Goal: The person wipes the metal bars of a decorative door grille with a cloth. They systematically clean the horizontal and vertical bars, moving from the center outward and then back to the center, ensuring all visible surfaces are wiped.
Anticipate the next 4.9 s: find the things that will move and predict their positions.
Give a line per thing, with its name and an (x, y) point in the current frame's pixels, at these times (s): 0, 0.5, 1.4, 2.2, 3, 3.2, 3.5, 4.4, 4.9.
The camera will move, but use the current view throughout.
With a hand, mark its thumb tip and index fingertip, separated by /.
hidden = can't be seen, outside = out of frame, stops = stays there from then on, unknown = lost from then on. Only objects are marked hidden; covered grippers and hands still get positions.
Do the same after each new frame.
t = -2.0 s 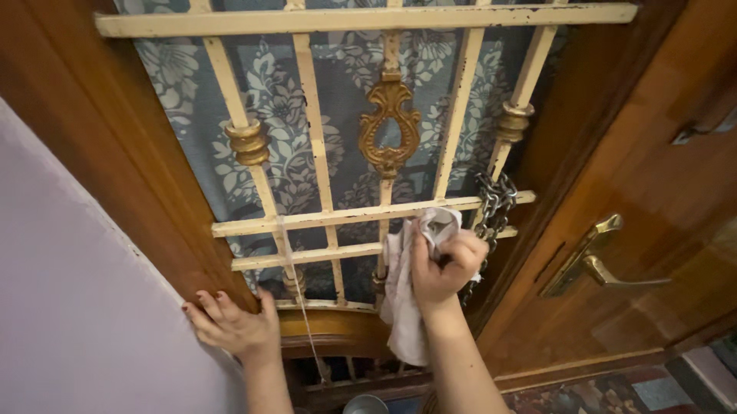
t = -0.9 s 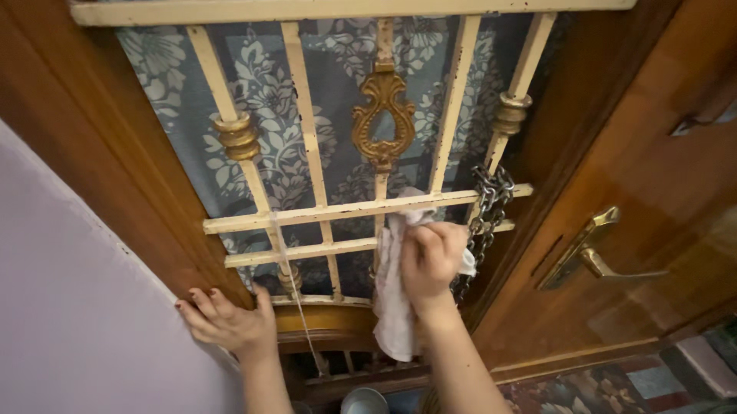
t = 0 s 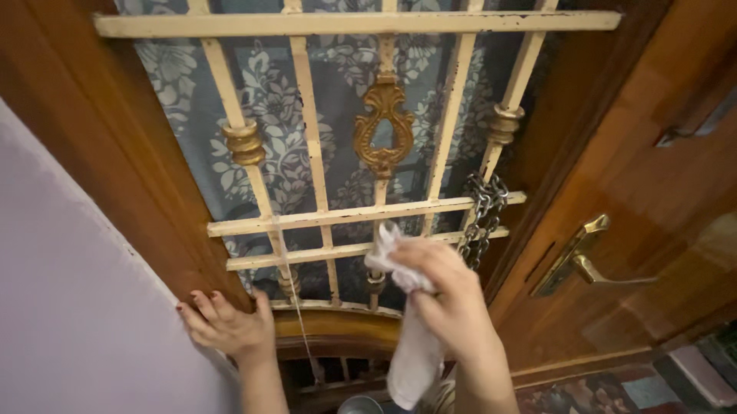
white cleaning cloth: (412, 310) (337, 249) (338, 282) (351, 249) (309, 287) (284, 279) (259, 257) (408, 259) (399, 251)
right hand: (421, 273)/(397, 246) (342, 263)/(342, 235) (350, 278)/(351, 245) (351, 256)/(366, 230) (326, 304)/(310, 276) (306, 300)/(285, 274) (270, 299)/(250, 265) (430, 262)/(424, 228) (409, 261)/(411, 240)

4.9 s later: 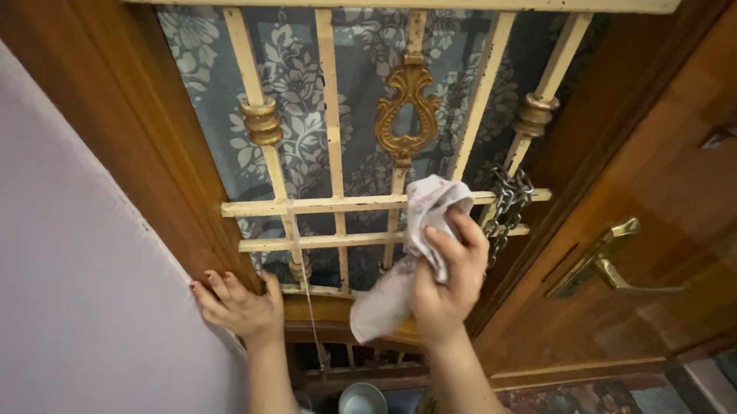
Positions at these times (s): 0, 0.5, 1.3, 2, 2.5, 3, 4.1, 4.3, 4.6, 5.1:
white cleaning cloth: (417, 241) (381, 227) (418, 242) (434, 244) (432, 233) (434, 225) (427, 210) (432, 225) (424, 306) (459, 258)
right hand: (426, 253)/(431, 231) (360, 249)/(363, 226) (349, 239)/(348, 222) (455, 247)/(474, 229) (389, 243)/(406, 219) (397, 253)/(416, 209) (439, 259)/(417, 220) (454, 276)/(427, 238) (469, 331)/(426, 303) (501, 257)/(502, 225)

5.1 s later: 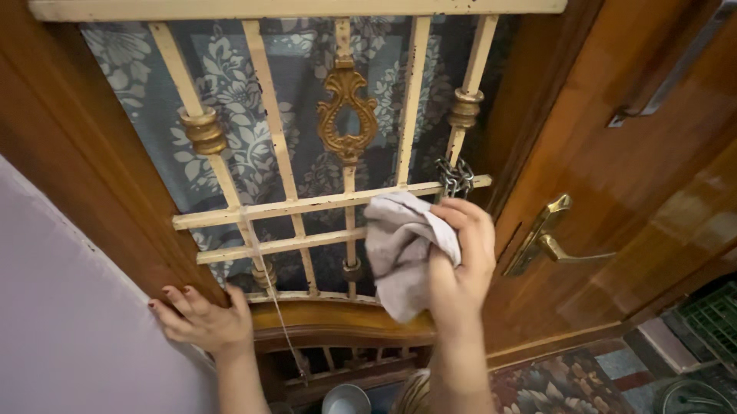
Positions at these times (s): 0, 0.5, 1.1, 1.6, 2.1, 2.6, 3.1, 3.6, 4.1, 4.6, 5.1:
white cleaning cloth: (403, 251) (361, 226) (363, 237) (356, 226) (358, 227) (379, 249) (326, 220) (326, 221) (315, 228) (305, 233) (336, 253)
right hand: (441, 245)/(437, 216) (339, 245)/(370, 216) (377, 227)/(389, 204) (338, 233)/(357, 212) (361, 241)/(359, 211) (401, 255)/(388, 238) (326, 253)/(324, 230) (294, 260)/(306, 225) (291, 261)/(307, 222) (302, 255)/(306, 215) (357, 277)/(338, 256)

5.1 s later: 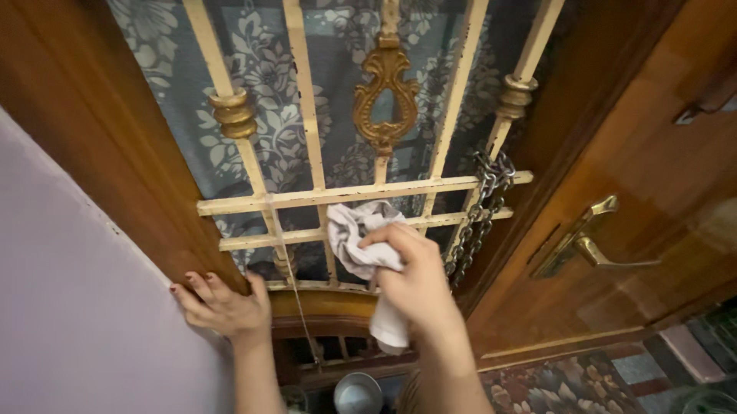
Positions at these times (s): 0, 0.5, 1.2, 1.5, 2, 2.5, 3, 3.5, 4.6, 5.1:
white cleaning cloth: (366, 244) (442, 240) (403, 215) (402, 214) (400, 212) (397, 213) (404, 230) (407, 268) (357, 209) (344, 267)
right hand: (387, 271)/(368, 248) (473, 249)/(478, 219) (372, 240)/(405, 213) (379, 235)/(407, 208) (381, 229)/(407, 206) (389, 232)/(403, 210) (413, 245)/(415, 233) (430, 277)/(431, 255) (329, 243)/(333, 211) (363, 316)/(354, 303)

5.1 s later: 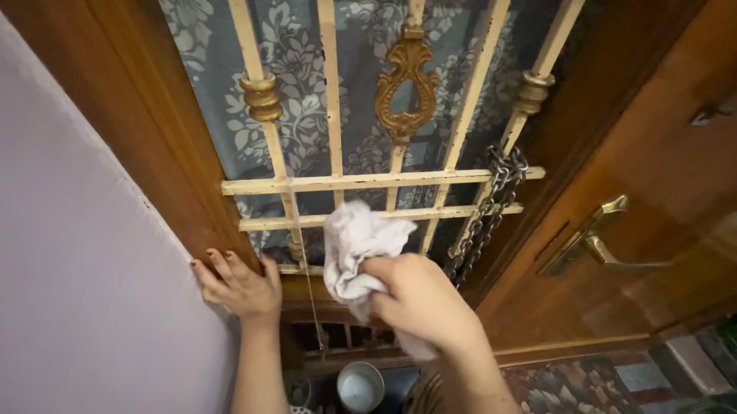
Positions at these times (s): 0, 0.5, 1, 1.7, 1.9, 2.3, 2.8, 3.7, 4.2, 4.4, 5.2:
white cleaning cloth: (360, 251) (370, 271) (275, 236) (346, 239) (389, 228) (335, 215) (333, 222) (293, 277) (330, 331) (331, 276) (337, 277)
right hand: (377, 298)/(369, 286) (417, 241)/(436, 192) (298, 264)/(300, 222) (363, 235)/(373, 214) (404, 224)/(427, 210) (329, 238)/(345, 199) (336, 245)/(338, 218) (288, 297)/(276, 272) (350, 344)/(326, 327) (343, 307)/(329, 278) (343, 298)/(325, 278)

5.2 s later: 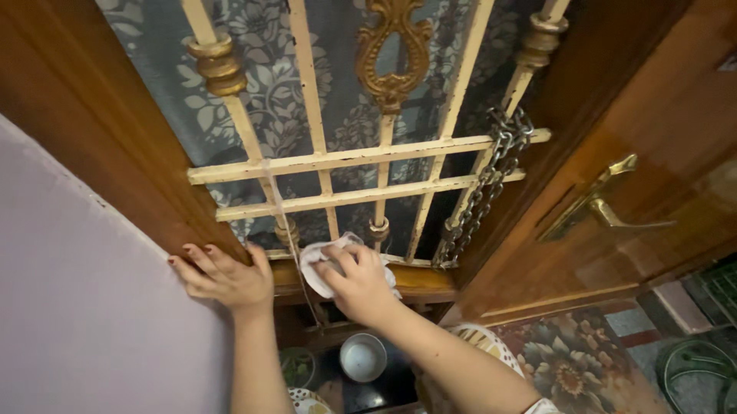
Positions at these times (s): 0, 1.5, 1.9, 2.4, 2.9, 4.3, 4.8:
white cleaning cloth: (328, 262) (390, 250) (395, 266) (423, 278) (423, 261) (449, 289) (441, 271)
right hand: (336, 283)/(315, 265) (386, 276)/(391, 260) (406, 295)/(402, 268) (427, 294)/(436, 266) (417, 278)/(432, 239) (442, 295)/(454, 266) (441, 284)/(448, 260)

